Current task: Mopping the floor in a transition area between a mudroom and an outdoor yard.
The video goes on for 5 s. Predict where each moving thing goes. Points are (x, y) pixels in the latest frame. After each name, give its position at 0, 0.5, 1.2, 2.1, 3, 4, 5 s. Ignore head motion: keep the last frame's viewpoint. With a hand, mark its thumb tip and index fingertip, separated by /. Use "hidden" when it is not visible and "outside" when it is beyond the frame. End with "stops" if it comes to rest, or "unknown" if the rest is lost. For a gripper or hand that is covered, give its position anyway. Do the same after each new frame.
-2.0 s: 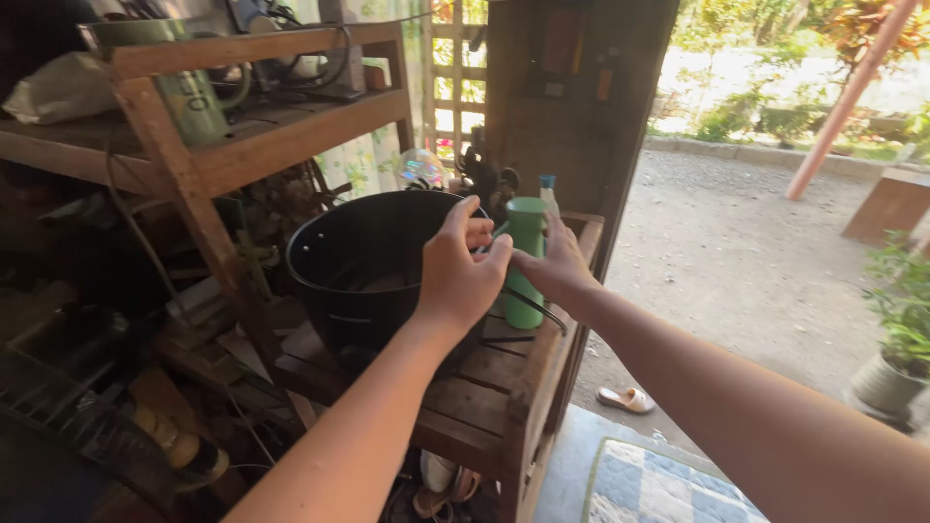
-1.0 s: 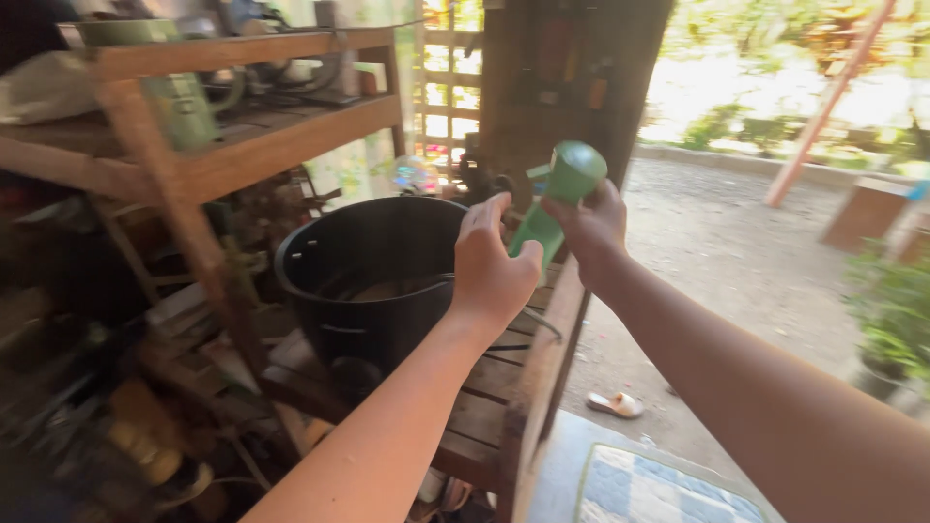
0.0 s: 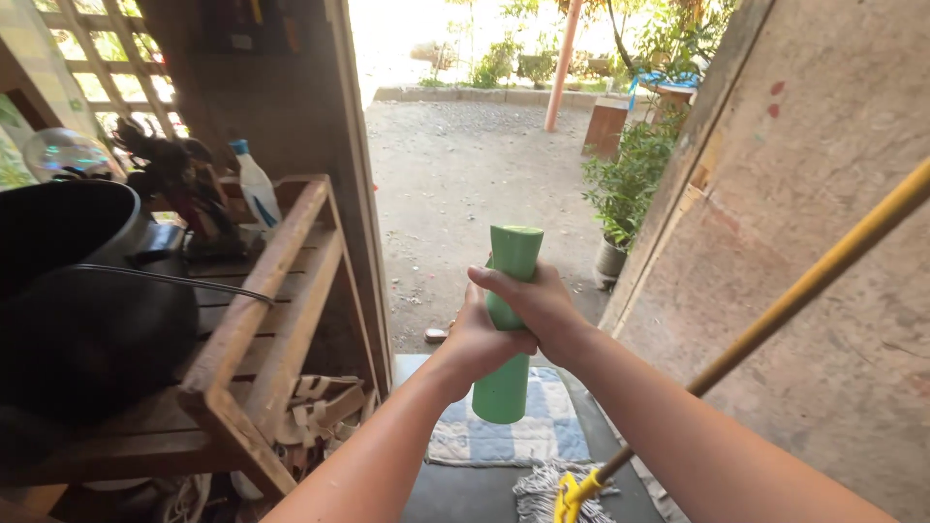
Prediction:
green spray bottle: (506, 323) (579, 382) (600, 489) outside outside outside outside
left hand: (537, 349)/(496, 264) (628, 381)/(587, 321) outside/(548, 438) outside outside outside outside
right hand: (477, 272)/(483, 272) (549, 333)/(552, 328) (557, 431)/(557, 424) outside outside outside outside

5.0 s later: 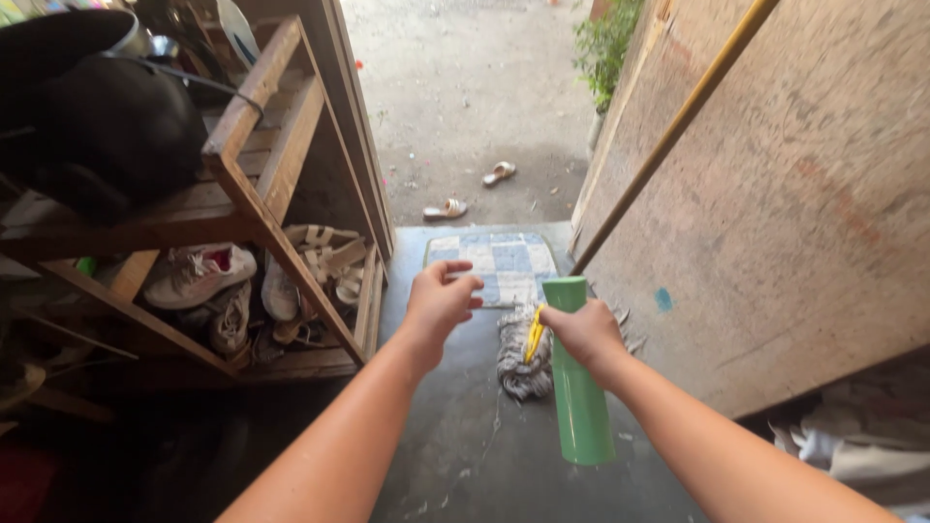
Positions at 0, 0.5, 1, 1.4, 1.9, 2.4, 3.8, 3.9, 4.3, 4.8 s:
green spray bottle: (577, 373) (576, 371) (572, 374) (580, 380) (591, 403) (592, 410) (451, 407) (432, 407) (406, 408) (458, 323)
left hand: (476, 282)/(472, 267) (484, 288)/(479, 271) (485, 293)/(480, 276) (485, 305)/(482, 288) (491, 311)/(488, 295) (495, 319)/(491, 302) (469, 372)/(452, 340) (452, 374)/(432, 340) (430, 366)/(413, 356) (481, 274)/(461, 263)
right hand: (543, 312)/(554, 317) (545, 312)/(559, 317) (538, 316)/(550, 318) (550, 319)/(564, 333) (556, 343)/(576, 359) (557, 348)/(574, 369) (496, 276)/(479, 309) (521, 274)/(502, 302) (574, 260)/(568, 264) (640, 174)/(643, 168)

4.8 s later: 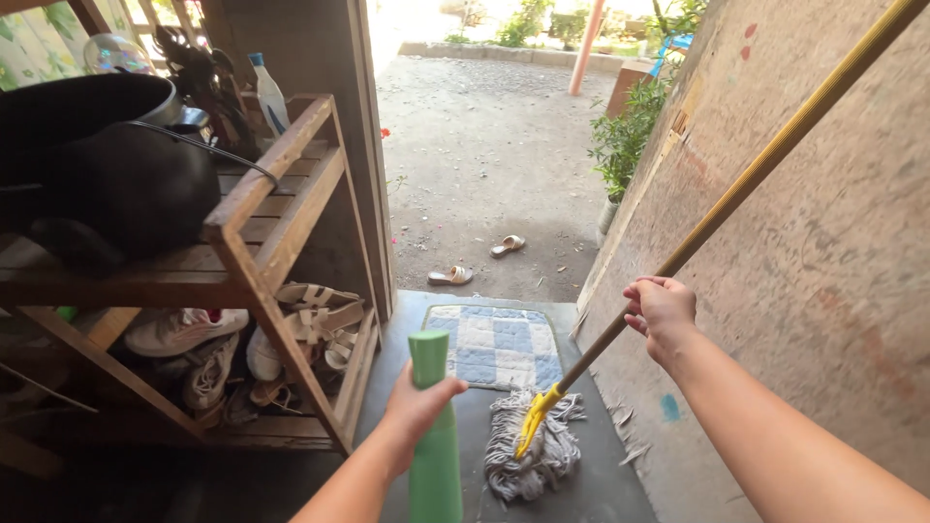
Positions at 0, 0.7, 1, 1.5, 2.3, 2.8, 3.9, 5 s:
green spray bottle: (433, 436) (590, 279) (594, 282) (602, 318) (510, 488) (544, 502) outside (603, 450)
string mop with yellow handle: (697, 240) (697, 240) (697, 240) (672, 189) (641, 348) (657, 393) (874, 481) (669, 358)
left hand: (463, 383)/(444, 365) (639, 236)/(608, 215) (643, 242)/(619, 223) (658, 292)/(647, 272) (570, 488)/(579, 438) (595, 494)/(593, 461) outside (645, 460)/(652, 411)
right hand: (634, 286)/(638, 279) (707, 141)/(728, 139) (744, 126)/(799, 119) (699, 66)/(699, 91) (891, 115)/(873, 196) (900, 274)/(858, 335) outside (769, 297)/(772, 330)

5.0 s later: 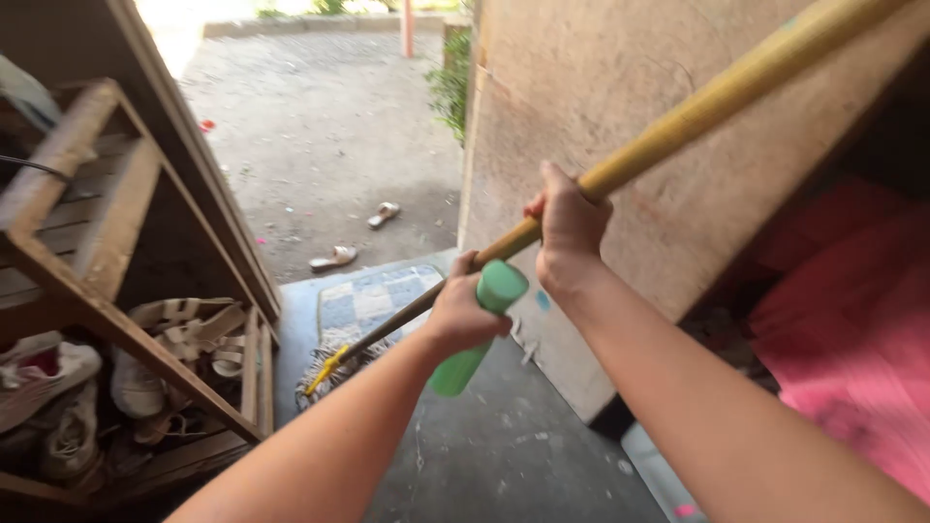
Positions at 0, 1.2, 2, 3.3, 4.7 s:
green spray bottle: (474, 331) (257, 167) (205, 102) (261, 96) (493, 250)
string mop with yellow handle: (511, 243) (222, 70) (166, 19) (243, 46) (512, 171)
left hand: (506, 326)/(505, 288) (285, 132)/(273, 116) (226, 66)/(206, 52) (284, 66)/(268, 56) (524, 241)/(524, 211)
right hand: (551, 162)/(557, 187) (281, 168)/(267, 129) (213, 94)/(206, 83) (274, 99)/(274, 104) (527, 104)/(536, 127)

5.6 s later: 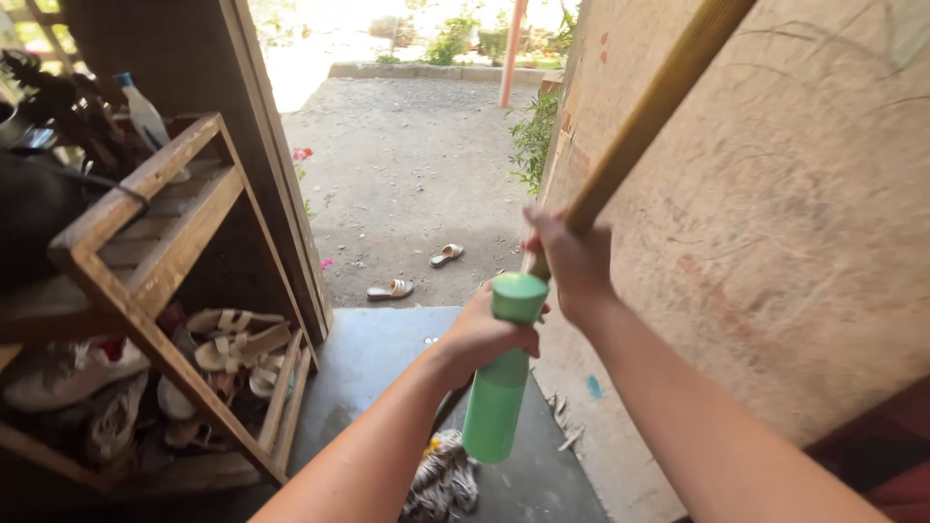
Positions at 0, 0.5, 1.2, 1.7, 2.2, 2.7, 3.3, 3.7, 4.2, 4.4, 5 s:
green spray bottle: (503, 369) (379, 356) (402, 385) (400, 383) (406, 383) (403, 386) (403, 382) (395, 383) (398, 389) (404, 388) (419, 391)
string mop with yellow handle: (543, 264) (516, 306) (543, 309) (547, 304) (547, 326) stops
left hand: (538, 347)/(534, 296) (419, 324)/(415, 306) (430, 340)/(425, 342) (427, 336)/(420, 341) (435, 338)/(428, 341) (431, 343)/(420, 348) (426, 334)/(419, 335) (425, 338)/(415, 343) (429, 349)/(420, 347) (429, 342)/(418, 346) (443, 345)/(436, 354)
right hand: (533, 211)/(541, 231) (544, 218)/(547, 237) (548, 242)/(549, 272) (569, 219)/(575, 252) (554, 274)/(561, 302) (547, 273)/(553, 302) (548, 275)/(552, 305) (548, 276)/(552, 303) (549, 280)/(554, 309) stops

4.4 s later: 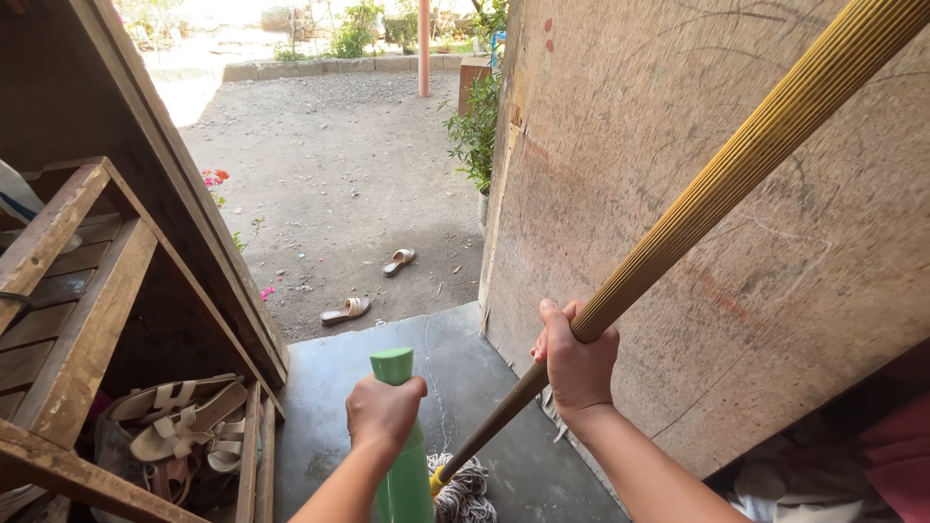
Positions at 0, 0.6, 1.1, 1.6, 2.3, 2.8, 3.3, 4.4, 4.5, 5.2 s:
green spray bottle: (400, 443) (418, 443) (412, 445) (378, 462) (361, 474) (380, 456) (383, 448) (380, 463) (380, 465) (380, 473)
string mop with yellow handle: (548, 366) (551, 359) (548, 359) (536, 356) (533, 353) (531, 354) (532, 354) (521, 357) (523, 355) (530, 361)
left hand: (418, 385)/(406, 391) (435, 386)/(427, 395) (422, 381)/(404, 393) (380, 401)/(363, 420) (357, 417)/(343, 436) (376, 395)/(361, 408) (379, 386)/(363, 400) (404, 409)/(387, 412) (406, 418)/(393, 416) (404, 426)/(394, 430)
right hand: (545, 304)/(558, 335) (548, 301)/(562, 331) (545, 297)/(558, 328) (531, 298)/(543, 329) (528, 292)/(540, 322) (526, 291)/(540, 320) (526, 292)/(540, 321) (516, 294)/(527, 323) (516, 294)/(529, 322) (528, 297)/(540, 327)

